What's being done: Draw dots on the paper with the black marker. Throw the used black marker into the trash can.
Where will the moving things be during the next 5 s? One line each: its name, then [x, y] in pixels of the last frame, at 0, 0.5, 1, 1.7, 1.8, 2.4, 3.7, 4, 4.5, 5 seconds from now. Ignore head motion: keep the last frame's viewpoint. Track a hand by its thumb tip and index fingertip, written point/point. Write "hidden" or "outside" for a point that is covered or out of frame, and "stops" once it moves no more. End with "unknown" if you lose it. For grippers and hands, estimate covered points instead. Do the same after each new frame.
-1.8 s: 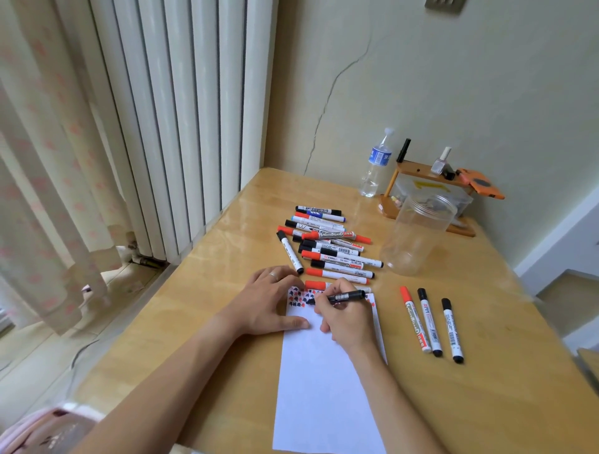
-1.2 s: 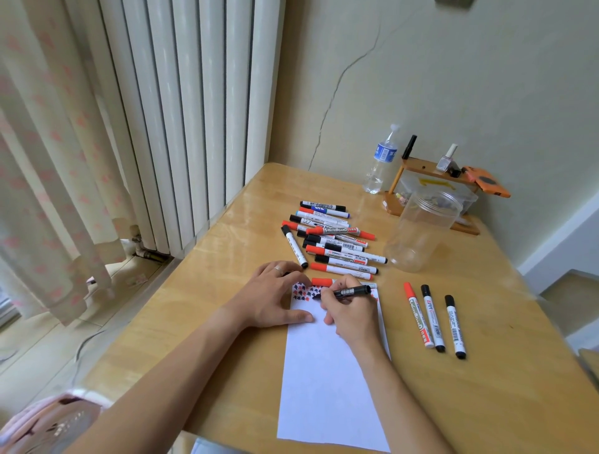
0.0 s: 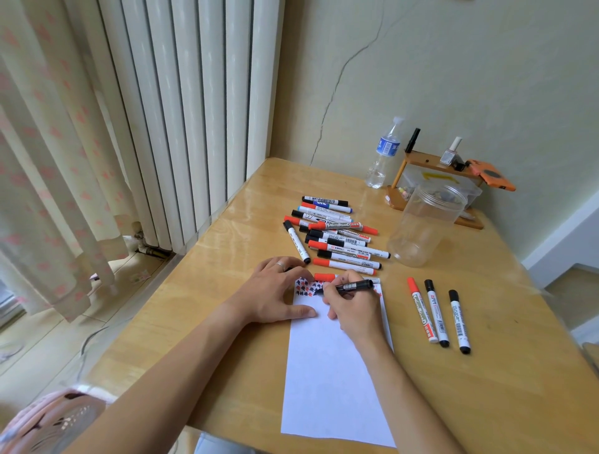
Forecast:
all-black marker: [348, 287] [349, 287] [355, 286] [338, 285] [338, 282] [327, 289] [346, 288] [430, 326] outside outside
left hand: [315, 310]/[311, 279] [314, 307]/[312, 280] [278, 277]/[286, 263] [298, 284]/[310, 278] [300, 285]/[310, 279] [302, 283]/[311, 275] [311, 281]/[314, 254] [392, 341]/[405, 344] outside/[558, 451] outside/[549, 448]
right hand: [329, 287]/[333, 292] [330, 288]/[333, 293] [334, 282]/[338, 289] [321, 286]/[327, 283] [333, 277]/[325, 280] [327, 295]/[332, 287] [346, 297]/[349, 298] [430, 339]/[441, 348] outside outside

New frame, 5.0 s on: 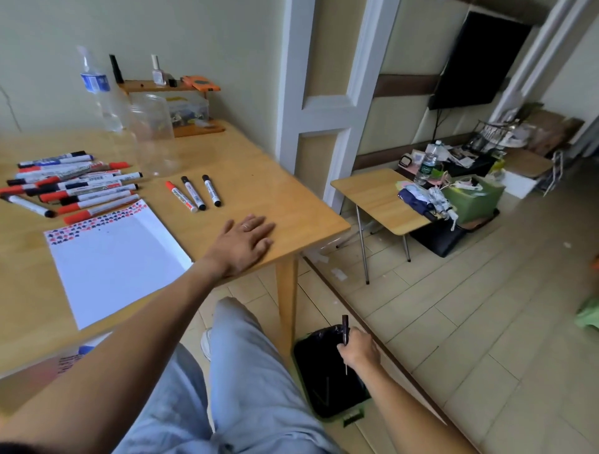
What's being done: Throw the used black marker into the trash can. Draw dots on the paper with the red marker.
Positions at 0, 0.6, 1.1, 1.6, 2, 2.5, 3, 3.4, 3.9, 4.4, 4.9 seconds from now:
red-capped marker with printed label: [102, 209] [102, 209] [102, 209] [96, 216] [70, 217] [76, 221] [95, 203] [89, 190] [119, 203] [117, 205] [112, 208]
left hand: [269, 237]/[272, 222] [265, 234]/[267, 225] [115, 221]/[122, 210] [51, 228]/[52, 216] [57, 212]/[64, 217] [52, 221]/[54, 229] [35, 226]/[33, 219] [76, 241]/[71, 224] [83, 242]/[66, 216] stops
right hand: [341, 344]/[346, 340] [349, 239]/[347, 236] [162, 208]/[160, 212] [101, 216]/[96, 211] [82, 215]/[68, 211] [62, 222]/[77, 219] [98, 204]/[89, 197] [92, 196]/[76, 192] [85, 197]/[88, 200] [92, 213]/[96, 214] [87, 217]/[91, 217]

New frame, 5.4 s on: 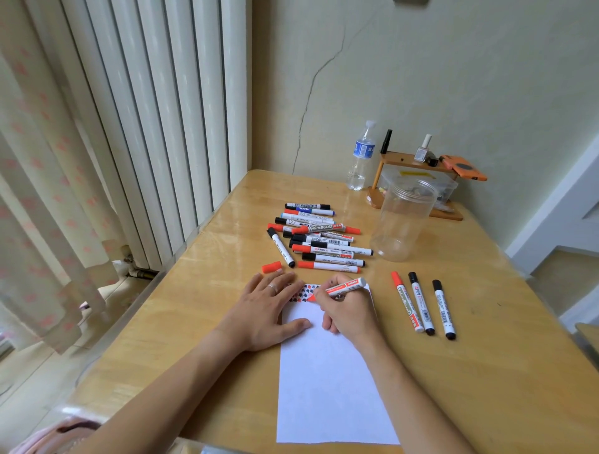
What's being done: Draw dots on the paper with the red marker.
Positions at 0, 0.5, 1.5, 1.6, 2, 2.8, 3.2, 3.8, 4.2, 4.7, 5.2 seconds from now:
red-capped marker with printed label: [341, 288] [340, 289] [343, 286] [341, 287] [326, 293] [316, 300] [303, 298] [311, 300] [383, 302] outside outside
left hand: [307, 317]/[303, 277] [307, 318]/[303, 277] [274, 280]/[277, 273] [270, 280]/[275, 275] [285, 297]/[295, 290] [285, 296]/[297, 288] [284, 296]/[297, 292] [290, 292]/[300, 288] [333, 314]/[335, 294] outside/[541, 424] [527, 453]/[537, 423]
right hand: [319, 291]/[323, 295] [320, 291]/[323, 295] [321, 283]/[325, 286] [317, 285]/[320, 284] [307, 297]/[305, 291] [305, 304]/[308, 296] [301, 301]/[306, 299] [305, 299]/[309, 298] [390, 310]/[390, 298] outside outside

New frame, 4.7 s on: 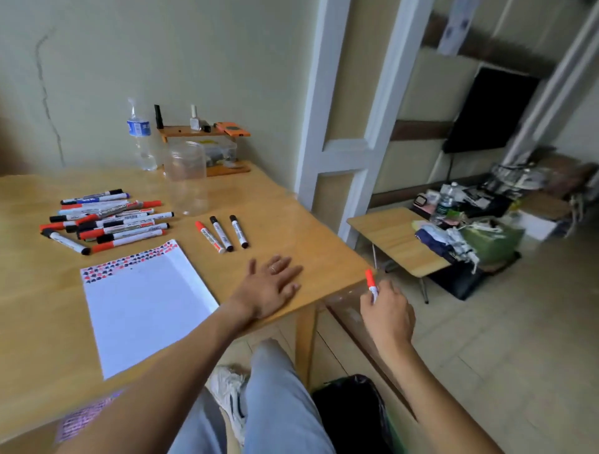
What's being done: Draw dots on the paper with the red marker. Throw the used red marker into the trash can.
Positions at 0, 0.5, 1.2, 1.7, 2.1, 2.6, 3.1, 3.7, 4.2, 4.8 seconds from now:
red-capped marker with printed label: [373, 286] [372, 394] hidden hidden hidden hidden hidden hidden hidden hidden
white marker with red cap and red end: [128, 240] [128, 240] [128, 240] [128, 240] [128, 240] [126, 242] [122, 234] [111, 250] [111, 247] [125, 227]
white marker with black cap: [66, 242] [66, 242] [66, 242] [66, 242] [62, 236] [66, 243] [73, 235] [28, 215] stops
left hand: [295, 282]/[300, 265] [292, 282]/[297, 266] [256, 274]/[261, 260] [97, 267]/[111, 256] [69, 255]/[85, 239] [81, 258]/[91, 249] [90, 250]/[85, 236] [99, 241]/[98, 253] [88, 240]/[90, 246] [112, 250]/[114, 243]
right hand: [370, 293]/[376, 294] [370, 386]/[375, 382] [304, 249]/[302, 248] [155, 238]/[150, 240] [142, 242]/[135, 237] [141, 242]/[136, 240] [140, 238]/[136, 235] [111, 253]/[111, 249] [101, 248]/[111, 244] [131, 232]/[110, 218]

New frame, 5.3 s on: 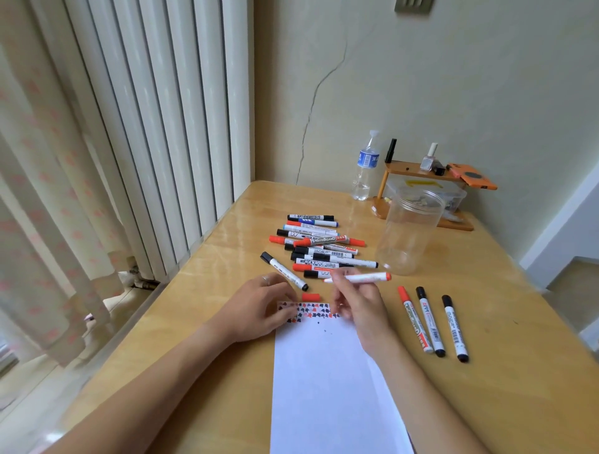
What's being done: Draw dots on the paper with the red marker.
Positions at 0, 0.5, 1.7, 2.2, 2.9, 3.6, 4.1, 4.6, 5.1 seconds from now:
white marker with red cap and red end: [359, 278] [346, 298] [340, 302] [342, 300] [341, 299] [355, 296] [358, 294] [332, 289] [327, 295]
left hand: [296, 307]/[297, 299] [299, 331]/[304, 297] [298, 335]/[303, 304] [298, 335]/[305, 307] [298, 335]/[305, 306] [308, 292]/[310, 287] [302, 291]/[304, 287] stops
right hand: [334, 278]/[332, 280] [314, 296]/[329, 304] [316, 305]/[326, 310] [317, 305]/[327, 309] [316, 303]/[327, 309] [326, 293]/[334, 301] [328, 285]/[335, 293] [337, 277]/[316, 284] [322, 303]/[325, 295]

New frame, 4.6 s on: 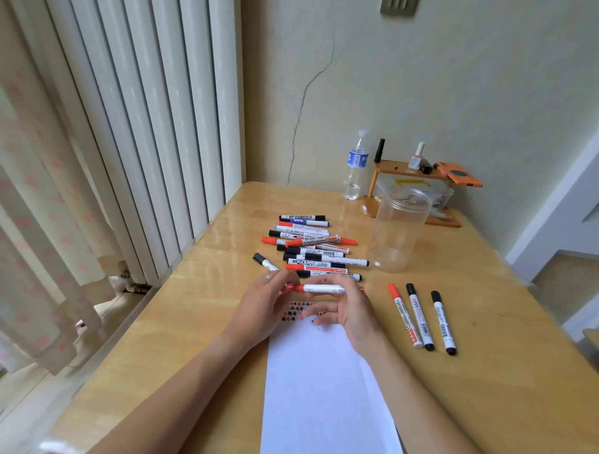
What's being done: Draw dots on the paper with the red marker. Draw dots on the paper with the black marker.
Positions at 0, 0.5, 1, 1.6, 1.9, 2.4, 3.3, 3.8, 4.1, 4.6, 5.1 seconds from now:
white marker with red cap and red end: [323, 288] [318, 294] [316, 302] [312, 298] [339, 300] [559, 427] [466, 350] [462, 350] stops
white marker with black cap: [268, 264] [268, 264] [268, 264] [268, 264] [268, 264] [268, 264] [268, 264] [268, 264] [268, 264] [280, 274] [279, 278]
black-capped white marker with barcode: [444, 322] [444, 322] [444, 322] [444, 322] [444, 322] [444, 322] [444, 322] [435, 307] [435, 323] stops
left hand: [289, 291]/[295, 287] [293, 290]/[296, 288] [284, 299]/[299, 290] [290, 289]/[295, 284] [289, 293]/[300, 278] [489, 452]/[501, 417] [448, 387]/[454, 398] [396, 347]/[410, 347] [346, 326]/[350, 335] [269, 290]/[288, 266] [267, 275]/[273, 269]
right hand: [328, 276]/[308, 284] [315, 302]/[317, 294] [311, 293]/[319, 308] [312, 303]/[311, 306] [340, 307]/[336, 300] [542, 450]/[551, 444] [465, 342]/[477, 339] [433, 320]/[430, 323] [360, 318]/[339, 313] [344, 332]/[337, 319] [351, 328]/[346, 323]

